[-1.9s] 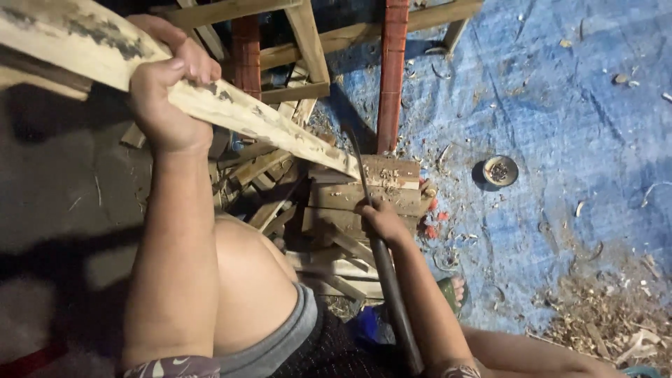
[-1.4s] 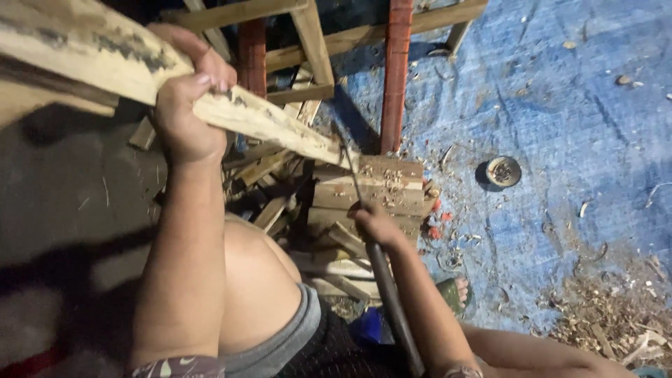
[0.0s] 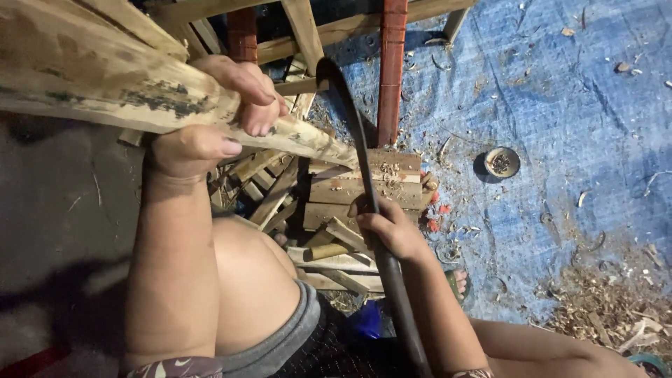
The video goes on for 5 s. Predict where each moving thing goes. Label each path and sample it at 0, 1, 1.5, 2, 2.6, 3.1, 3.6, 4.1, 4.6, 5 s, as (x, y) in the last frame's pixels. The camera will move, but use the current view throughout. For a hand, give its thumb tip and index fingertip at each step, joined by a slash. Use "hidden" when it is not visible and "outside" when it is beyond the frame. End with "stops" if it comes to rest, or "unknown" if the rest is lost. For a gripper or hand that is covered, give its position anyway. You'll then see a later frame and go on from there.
long pale carved wooden piece: (220, 110) (239, 112) (239, 108) (223, 102) (205, 104) (205, 101) (189, 95) (189, 98) stops
long-handled hooked machete: (378, 226) (385, 224) (377, 224) (364, 229) (347, 244) (348, 238) (359, 249) (364, 250) (366, 247) (378, 243)
left hand: (231, 148)/(264, 101) (251, 146)/(268, 105) (251, 144)/(271, 106) (236, 89)/(234, 58) (212, 76)/(204, 55) (172, 53)/(177, 42) (114, 38)/(135, 62) (107, 45)/(130, 62) (105, 47)/(127, 60) (101, 46)/(125, 51)
right hand: (362, 221)/(352, 214) (371, 221)/(359, 213) (364, 221)/(354, 214) (352, 230)/(341, 221) (334, 244)/(322, 235) (332, 227)/(326, 226) (341, 224)/(335, 222) (345, 222)/(339, 218) (346, 220)/(342, 211) (359, 214)/(355, 214)

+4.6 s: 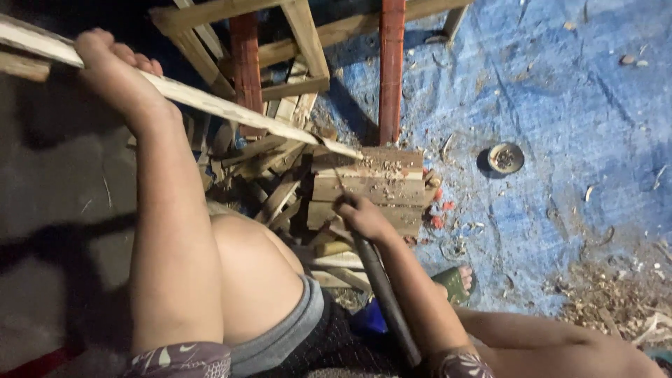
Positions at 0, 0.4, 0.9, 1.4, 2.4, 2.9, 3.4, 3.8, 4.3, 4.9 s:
long-handled hooked machete: (361, 239) (373, 236) (373, 236) (371, 235) (372, 235) (372, 235) (369, 236) (371, 228) (369, 230) (362, 226)
left hand: (97, 45)/(118, 57) (93, 44)/(117, 48) (100, 38)/(119, 44) (122, 50)/(135, 41) (121, 47)/(123, 39) (128, 43)/(132, 32) (132, 46)/(135, 35) (140, 50)/(142, 31) (151, 52)/(153, 31) (136, 50)/(139, 30)
right hand: (341, 213)/(337, 205) (354, 207)/(351, 208) (355, 207)/(354, 207) (354, 206)/(352, 205) (352, 209)/(353, 203) (355, 207)/(353, 204) (353, 208)/(351, 206) (353, 204)/(350, 199) (353, 205)/(349, 199) (347, 204)/(344, 198)

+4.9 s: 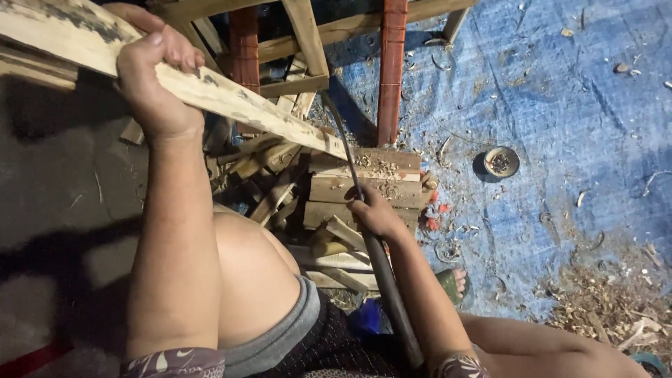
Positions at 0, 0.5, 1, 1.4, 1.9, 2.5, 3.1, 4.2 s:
long pale carved wooden piece: (197, 89) (198, 91) (201, 90) (196, 93) (195, 90) (201, 92) (217, 99) (222, 100)
left hand: (155, 46)/(158, 26) (149, 45)/(147, 28) (159, 47)/(158, 30) (163, 51)/(159, 32) (158, 52)/(158, 31) (174, 55)/(168, 27) (208, 85)/(206, 47) (228, 130)/(234, 87)

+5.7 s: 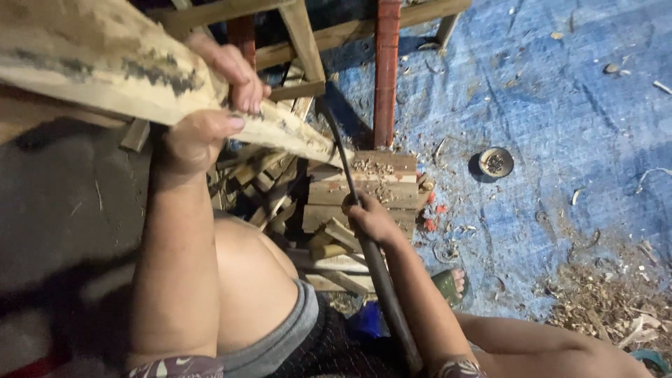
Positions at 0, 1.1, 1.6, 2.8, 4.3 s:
long pale carved wooden piece: (210, 101) (185, 90) (188, 95) (179, 88) (180, 91)
long-handled hooked machete: (363, 231) (355, 237) (357, 238) (371, 243) (362, 237)
left hand: (237, 121)/(233, 76) (206, 76)/(197, 57) (207, 73)/(198, 58) (127, 42)/(124, 26) (158, 60)/(145, 31)
right hand: (348, 212)/(344, 206) (334, 217)/(332, 214) (339, 219)/(336, 215) (352, 217)/(352, 216) (346, 216)/(341, 211)

